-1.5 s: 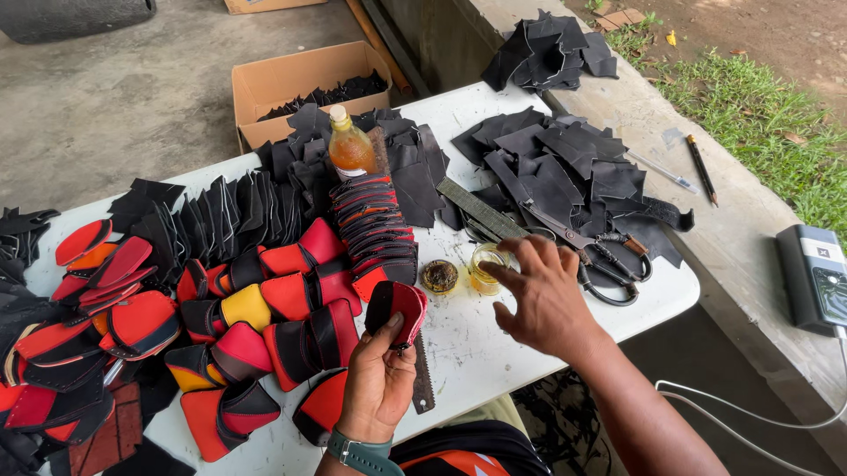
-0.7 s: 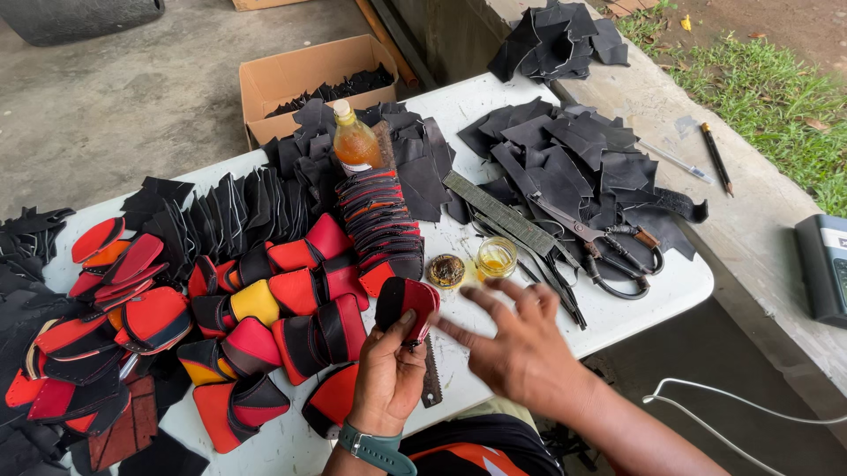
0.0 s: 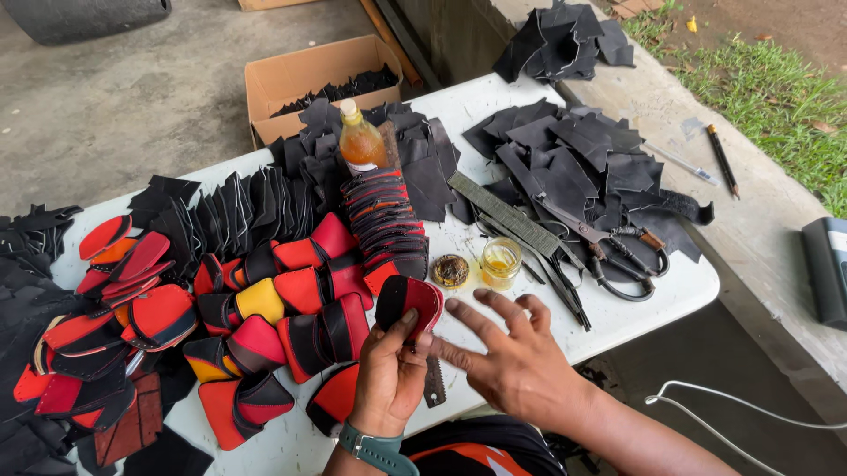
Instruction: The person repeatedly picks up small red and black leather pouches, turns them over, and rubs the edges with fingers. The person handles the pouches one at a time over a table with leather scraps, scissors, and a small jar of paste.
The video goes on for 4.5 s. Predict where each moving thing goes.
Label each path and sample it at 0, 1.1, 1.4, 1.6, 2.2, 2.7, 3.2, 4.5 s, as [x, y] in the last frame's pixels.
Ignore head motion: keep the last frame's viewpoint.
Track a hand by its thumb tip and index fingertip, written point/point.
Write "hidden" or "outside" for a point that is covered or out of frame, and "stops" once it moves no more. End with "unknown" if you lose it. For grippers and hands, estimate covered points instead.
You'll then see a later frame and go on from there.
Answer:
crimson and black leather pouch: [409, 307] [410, 302] [415, 311] [418, 327] [422, 356] [424, 361] [415, 362] [412, 389]
left hand: [406, 315]/[408, 306] [406, 308]/[410, 298] [406, 314]/[410, 298] [410, 326]/[415, 301] [413, 338]/[421, 318] [418, 344]/[425, 325] [408, 343]/[415, 321] [388, 395]/[393, 382]
right hand: [477, 359]/[433, 330] [471, 359]/[430, 332] [484, 346]/[441, 316] [487, 340]/[457, 302] [489, 373]/[451, 344] [493, 382]/[458, 360] [493, 404]/[466, 387] [550, 273]/[507, 259]

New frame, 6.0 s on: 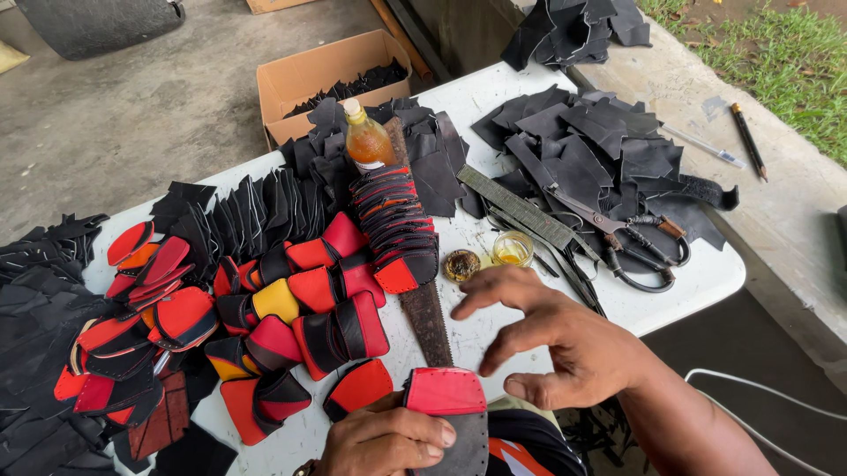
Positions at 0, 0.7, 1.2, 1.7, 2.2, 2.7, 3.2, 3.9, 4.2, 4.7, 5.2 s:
crimson and black leather pouch: [447, 418] [417, 402] [400, 388] [386, 347] [406, 343] [406, 344] [394, 330] [389, 329] [392, 354] [418, 372] [420, 373]
left hand: [436, 454]/[426, 450] [419, 423]/[400, 415] [401, 401]/[387, 401] [384, 364]/[390, 367] [410, 358]/[406, 360] [407, 358]/[407, 360] [399, 346]/[397, 342] [386, 349]/[396, 338] [383, 361]/[378, 348] [408, 373]/[409, 355] [411, 370]/[410, 346]
right hand: [510, 399]/[484, 377] [508, 422]/[456, 377] [491, 433]/[449, 386] [539, 288]/[504, 261] [535, 381]/[495, 334] [513, 408]/[464, 353] [486, 402]/[438, 358] [480, 393]/[443, 366] [535, 288]/[505, 251] [545, 287]/[508, 262] [546, 279]/[506, 261]

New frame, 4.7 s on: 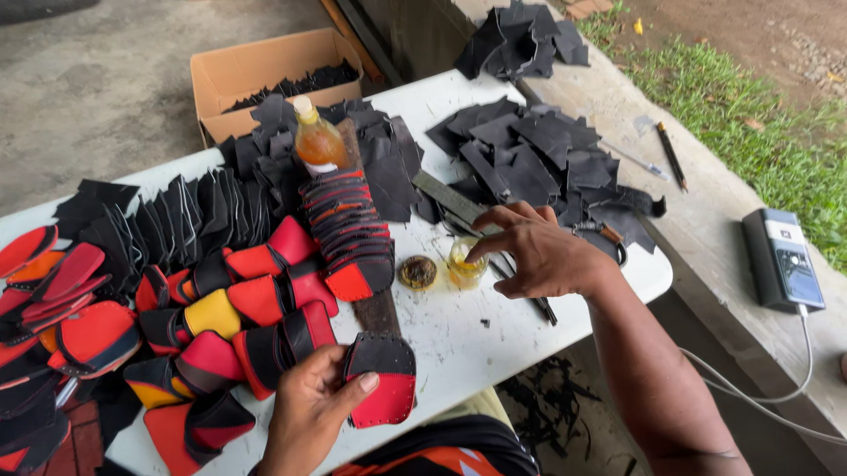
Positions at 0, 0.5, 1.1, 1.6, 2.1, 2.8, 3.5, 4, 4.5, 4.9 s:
crimson and black leather pouch: [380, 379] [382, 381] [418, 407] [417, 405] [408, 390] [395, 381] [382, 364] [371, 352] [384, 364] [401, 366]
left hand: [370, 381]/[370, 361] [373, 377]/[370, 352] [414, 400]/[418, 375] [414, 397]/[416, 371] [404, 386]/[402, 367] [388, 369]/[381, 355] [373, 357]/[359, 352] [367, 353]/[355, 336] [378, 362]/[365, 354] [394, 358]/[391, 346]
right hand: [507, 289]/[471, 265] [508, 281]/[469, 263] [479, 387]/[432, 356] [466, 389]/[429, 357] [475, 383]/[447, 353] [464, 377]/[439, 342] [452, 385]/[420, 342] [485, 283]/[479, 271] [504, 291]/[469, 274] [492, 350]/[459, 326]

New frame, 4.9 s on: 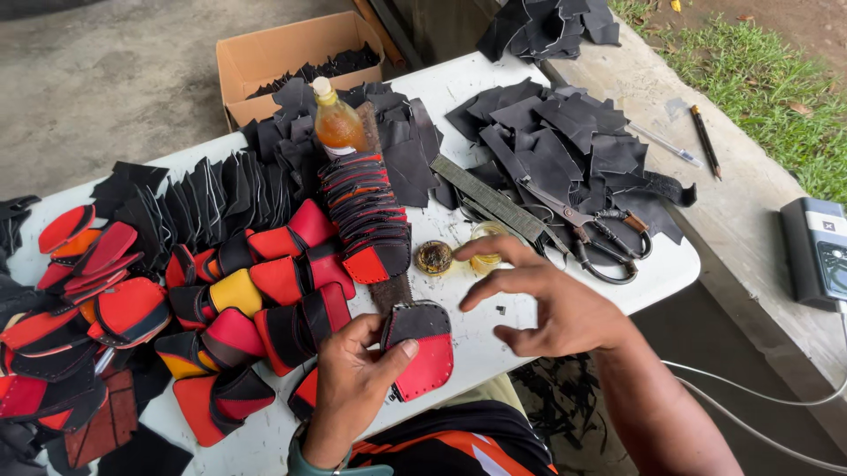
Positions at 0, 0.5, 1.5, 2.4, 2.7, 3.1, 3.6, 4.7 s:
crimson and black leather pouch: [417, 350] [414, 351] [388, 326] [376, 315] stops
left hand: [410, 342]/[407, 331] [408, 345]/[402, 334] [383, 327]/[363, 325] [369, 320]/[351, 315] [372, 322]/[354, 316] [372, 319]/[354, 313] [369, 320]/[350, 321] [370, 316]/[355, 309]
right hand: [508, 337]/[475, 311] [487, 340]/[453, 316] [489, 356]/[439, 324] [470, 367]/[429, 325] [474, 361]/[433, 323] [469, 373]/[419, 339] [498, 282]/[486, 255] [466, 342]/[423, 303]

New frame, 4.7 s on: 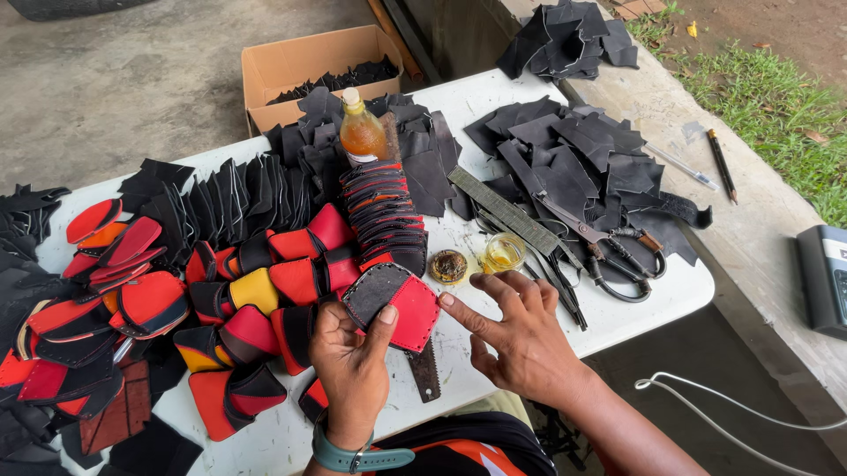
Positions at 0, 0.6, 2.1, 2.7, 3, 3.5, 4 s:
crimson and black leather pouch: [392, 307] [393, 299] [436, 365] [419, 282] [409, 279] [413, 270] [413, 270]
orange-red and black leather pouch: [315, 398] [315, 398] [315, 398] [315, 398] [315, 398] [352, 380] [393, 346]
left hand: [389, 310]/[374, 303] [388, 305]/[374, 298] [423, 356]/[432, 336] [412, 267]/[409, 265] [401, 260]/[400, 249] [357, 410]/[336, 360] [385, 355]/[381, 342]
right hand: [480, 341]/[441, 300] [468, 364]/[431, 339] [516, 319]/[507, 271] [531, 322]/[540, 269] [518, 327]/[521, 281] [525, 292]/[504, 257] [551, 279]/[516, 253]

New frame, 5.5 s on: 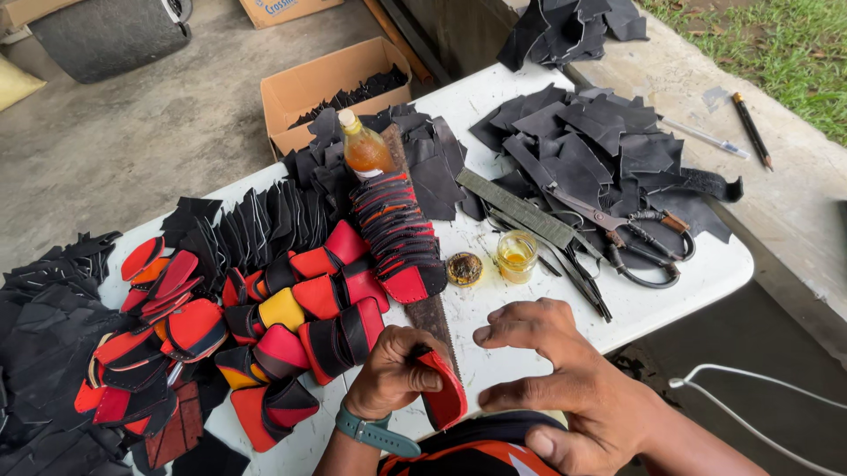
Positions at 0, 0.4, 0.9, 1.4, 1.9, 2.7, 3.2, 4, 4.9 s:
orange-red and black leather pouch: [441, 389] [431, 402] [435, 398] [434, 406] [394, 373] [391, 370] [430, 376] [413, 358] [414, 351]
left hand: [438, 384]/[444, 367] [431, 396]/[439, 376] [440, 382]/[443, 367] [449, 402]/[451, 383] [410, 366]/[402, 343] [404, 356]/[405, 347] [436, 363]/[431, 347] [417, 341]/[423, 330] [421, 345]/[424, 315]
right hand: [528, 440]/[482, 402] [493, 431]/[455, 373] [500, 435]/[457, 391] [483, 426]/[458, 379] [521, 294]/[503, 248] [538, 285]/[501, 268] [551, 418]/[507, 373] [482, 426]/[458, 387] [471, 417]/[433, 358]

